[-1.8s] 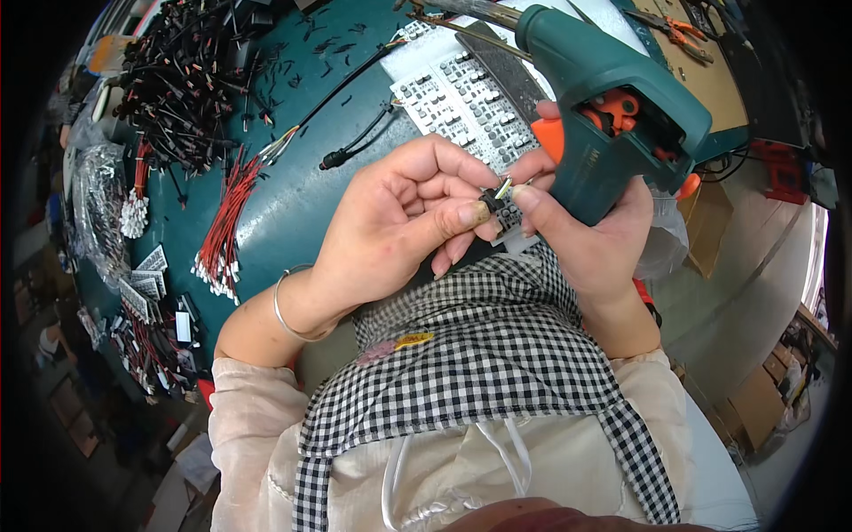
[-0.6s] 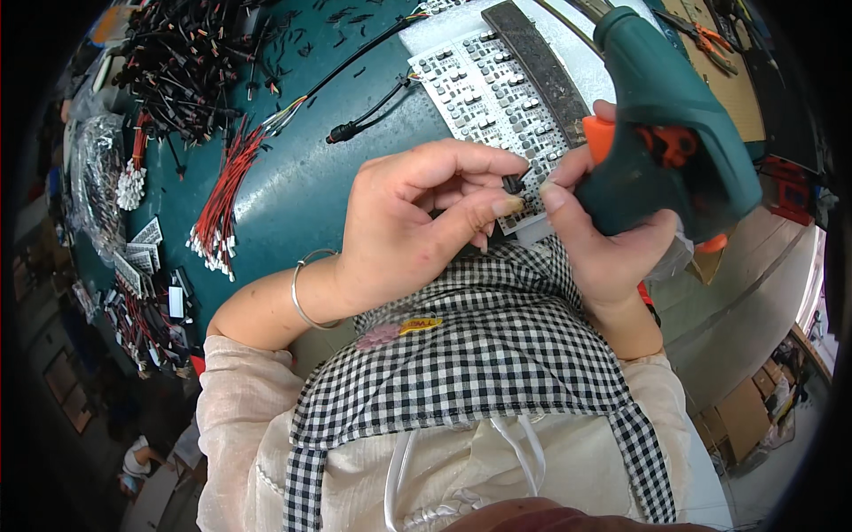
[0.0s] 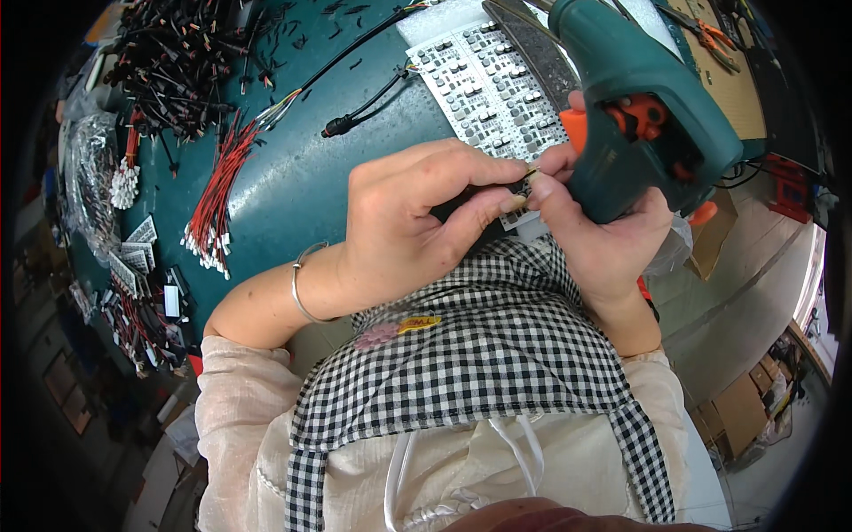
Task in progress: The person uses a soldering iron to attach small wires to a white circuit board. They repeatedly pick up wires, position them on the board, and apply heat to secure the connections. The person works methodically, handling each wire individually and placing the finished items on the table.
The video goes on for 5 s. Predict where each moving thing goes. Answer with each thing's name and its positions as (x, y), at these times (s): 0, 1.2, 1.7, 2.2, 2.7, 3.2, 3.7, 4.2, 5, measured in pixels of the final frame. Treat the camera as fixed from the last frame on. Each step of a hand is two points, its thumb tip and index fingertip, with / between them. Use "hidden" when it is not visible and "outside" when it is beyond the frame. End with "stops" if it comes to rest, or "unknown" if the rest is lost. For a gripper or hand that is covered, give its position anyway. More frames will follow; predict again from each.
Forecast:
green soldering gun: (626, 66) (685, 156) (652, 139) (627, 126) (629, 114) (684, 123) (641, 131) (627, 118) (681, 139)
short black connector cable: (516, 189) (383, 96) (378, 92) (384, 94) (387, 92) (384, 91) (379, 85) (391, 88) (389, 91)
left hand: (504, 197)/(513, 168) (411, 98)/(406, 87) (410, 92)/(404, 82) (408, 95)/(403, 85) (411, 91)/(405, 83) (411, 92)/(403, 86) (417, 92)/(409, 81) stops
right hand: (538, 187)/(569, 112) (652, 249)/(658, 177) (622, 238)/(638, 166) (593, 234)/(621, 174) (602, 225)/(624, 173) (647, 232)/(660, 153) (608, 237)/(634, 175) (599, 229)/(627, 172) (652, 246)/(654, 170)

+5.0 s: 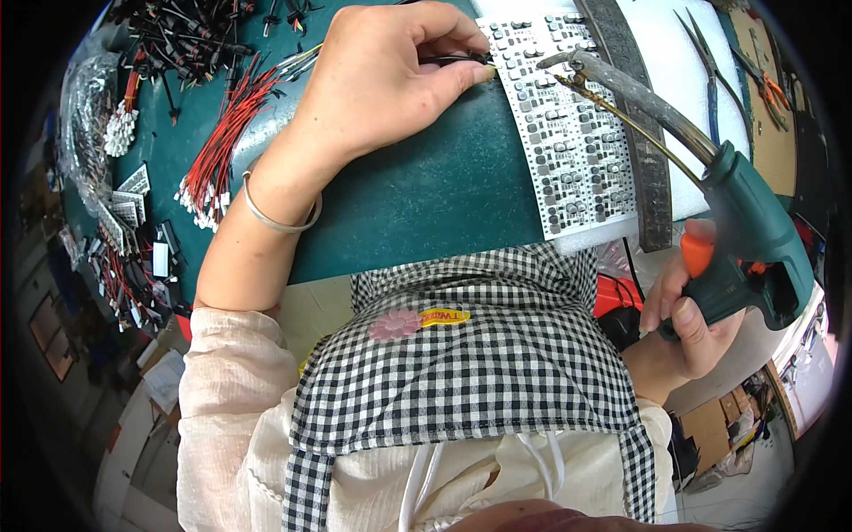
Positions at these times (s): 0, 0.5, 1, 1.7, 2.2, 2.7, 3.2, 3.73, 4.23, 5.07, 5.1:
green soldering gun: (740, 199) (713, 209) (703, 209) (680, 197) (676, 198) (730, 220) (713, 221) (687, 213) (669, 204) (797, 248) (802, 242)
short black connector cable: (446, 59) (458, 69) (452, 74) (456, 76) (457, 78) (457, 76) (478, 85) hidden hidden hidden hidden
left hand: (481, 66)/(474, 53) (494, 65)/(484, 55) (490, 71)/(478, 65) (483, 75)/(472, 68) (495, 73)/(483, 65) (486, 74)/(474, 68) (472, 77)/(478, 67) (455, 83)/(485, 78) stops
right hand: (692, 299)/(701, 213) (653, 296)/(677, 229) (640, 296)/(666, 241) (608, 290)/(644, 237) (606, 290)/(636, 250) (653, 306)/(681, 227) (649, 299)/(676, 232) (614, 298)/(647, 239) (602, 294)/(635, 243) (694, 302)/(735, 223) (705, 301)/(748, 222)

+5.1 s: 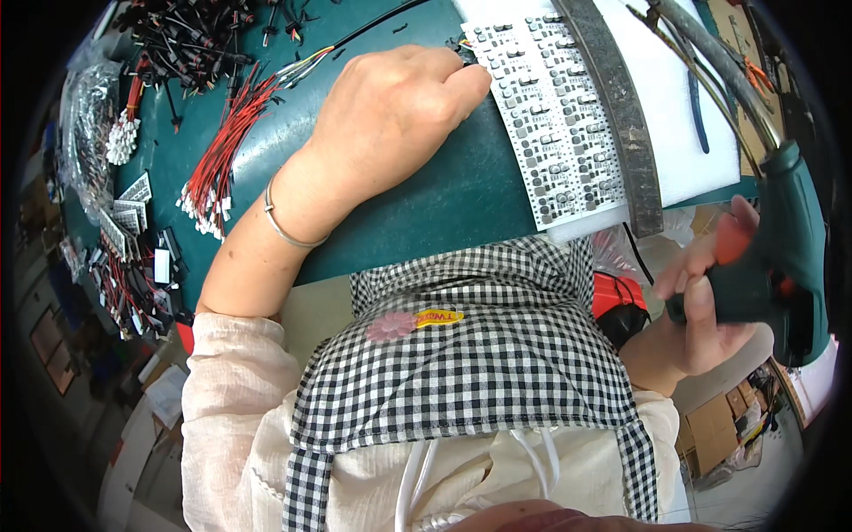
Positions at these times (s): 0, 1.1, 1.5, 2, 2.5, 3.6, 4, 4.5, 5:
green soldering gun: (791, 206) (739, 172) (736, 165) (733, 122) (717, 105) (707, 104) (683, 133) (760, 201) (704, 213)
short black connector cable: hidden hidden outside (557, 154) (570, 205) (567, 191) (556, 168) (474, 95) (473, 88)
left hand: (445, 89)/(469, 81) (259, 24)/(277, 7) outside (552, 165)/(558, 139) (561, 217)/(571, 196) (556, 200)/(563, 167) (549, 183)/(552, 156) (482, 103)/(480, 81) (461, 97)/(458, 84)
right hand: (699, 275)/(736, 197) (673, 259)/(694, 178) (670, 261)/(688, 172) (634, 212)/(676, 137) (595, 210)/(648, 135) (589, 207)/(636, 131) (576, 196)/(608, 141) (672, 265)/(707, 194) (648, 292)/(680, 217)

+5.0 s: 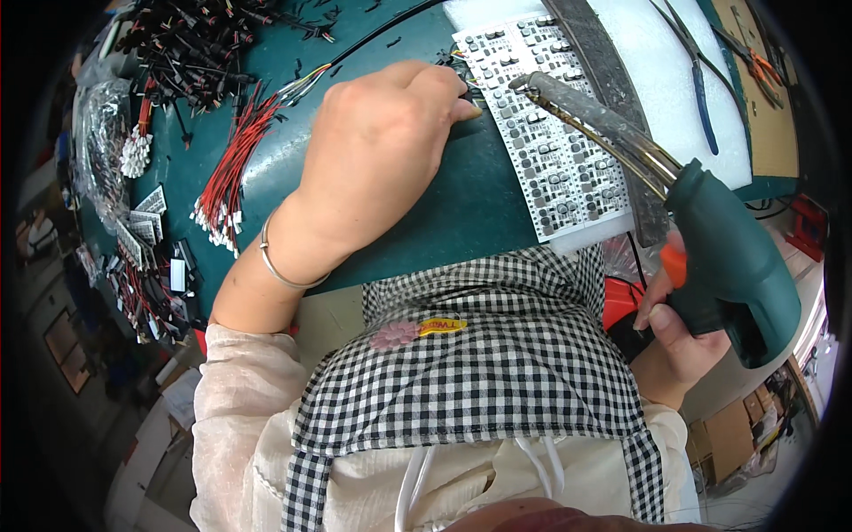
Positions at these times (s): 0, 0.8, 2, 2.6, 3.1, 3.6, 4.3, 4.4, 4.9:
green soldering gun: (712, 219) (686, 194) (717, 176) (697, 191) (670, 185) (667, 187) (720, 185) (721, 179) (724, 163)
left hand: (458, 108)/(453, 96) (465, 110)/(443, 109) (459, 105)/(450, 100) (466, 108)/(456, 93) (456, 109)/(454, 98) (459, 114)/(455, 98) (464, 126)/(451, 119) (472, 118)/(464, 115) (484, 100)/(467, 102)
right hand: (653, 304)/(688, 223) (631, 292)/(668, 225) (676, 288)/(690, 206) (662, 301)/(679, 220) (628, 295)/(654, 235) (627, 298)/(651, 238) (677, 297)/(684, 208) (679, 288)/(686, 204) (685, 261)/(687, 191)

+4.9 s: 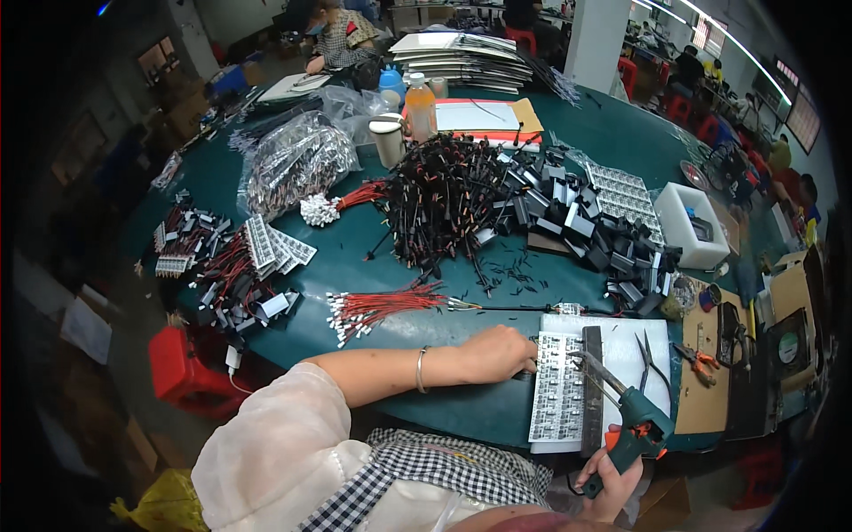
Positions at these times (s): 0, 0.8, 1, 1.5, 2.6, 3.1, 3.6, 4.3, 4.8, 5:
green soldering gun: (638, 410) (621, 443) (620, 442) (624, 441) (616, 441) (621, 440) (613, 440) (602, 437) (600, 438) (621, 430)
right hand: (605, 454)/(616, 429) (588, 482)/(607, 454) (581, 485)/(607, 453) (583, 482)/(611, 451) (568, 482)/(598, 455) (571, 481)/(596, 456) (564, 479)/(590, 460) (554, 482)/(572, 468) (552, 485)/(574, 468) (579, 466)/(607, 451)

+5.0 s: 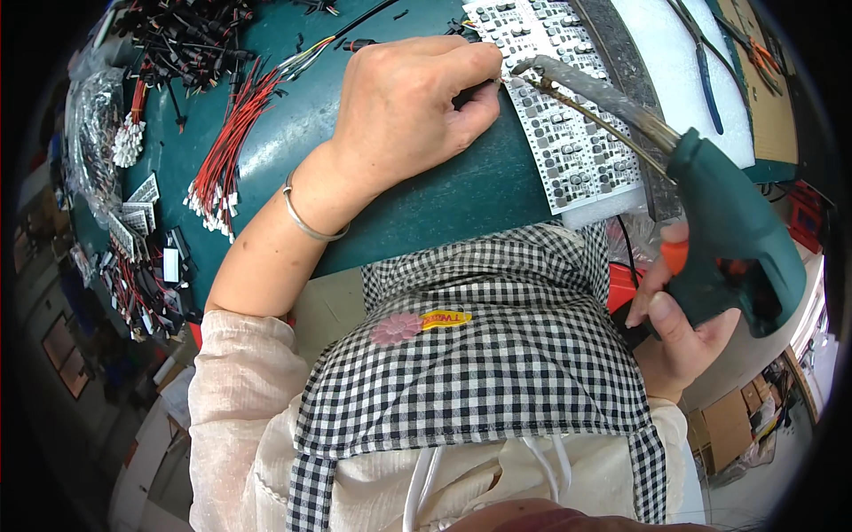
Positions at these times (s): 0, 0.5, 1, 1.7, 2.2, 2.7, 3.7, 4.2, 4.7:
green soldering gun: (719, 189) (731, 194) (734, 203) (736, 204) (719, 222) (688, 215) (728, 214) (718, 209) (746, 201)
short black connector cable: (467, 94) (465, 86) (458, 68) (467, 78) (477, 97) (484, 97) (486, 95) (489, 83) (433, 101)
left hand: (483, 80)/(487, 73) (486, 87)/(490, 73) (471, 84)/(488, 52) (476, 86)/(493, 74) (473, 86)/(495, 78) (459, 88)/(494, 80) (466, 88)/(492, 83) (477, 88)/(498, 76) (308, 10)/outside
right hand: (662, 282)/(693, 218) (676, 284)/(693, 212) (679, 295)/(711, 215) (683, 293)/(701, 215) (658, 307)/(682, 237) (624, 300)/(645, 252) (658, 299)/(678, 218) (654, 290)/(680, 213) (685, 279)/(699, 202)

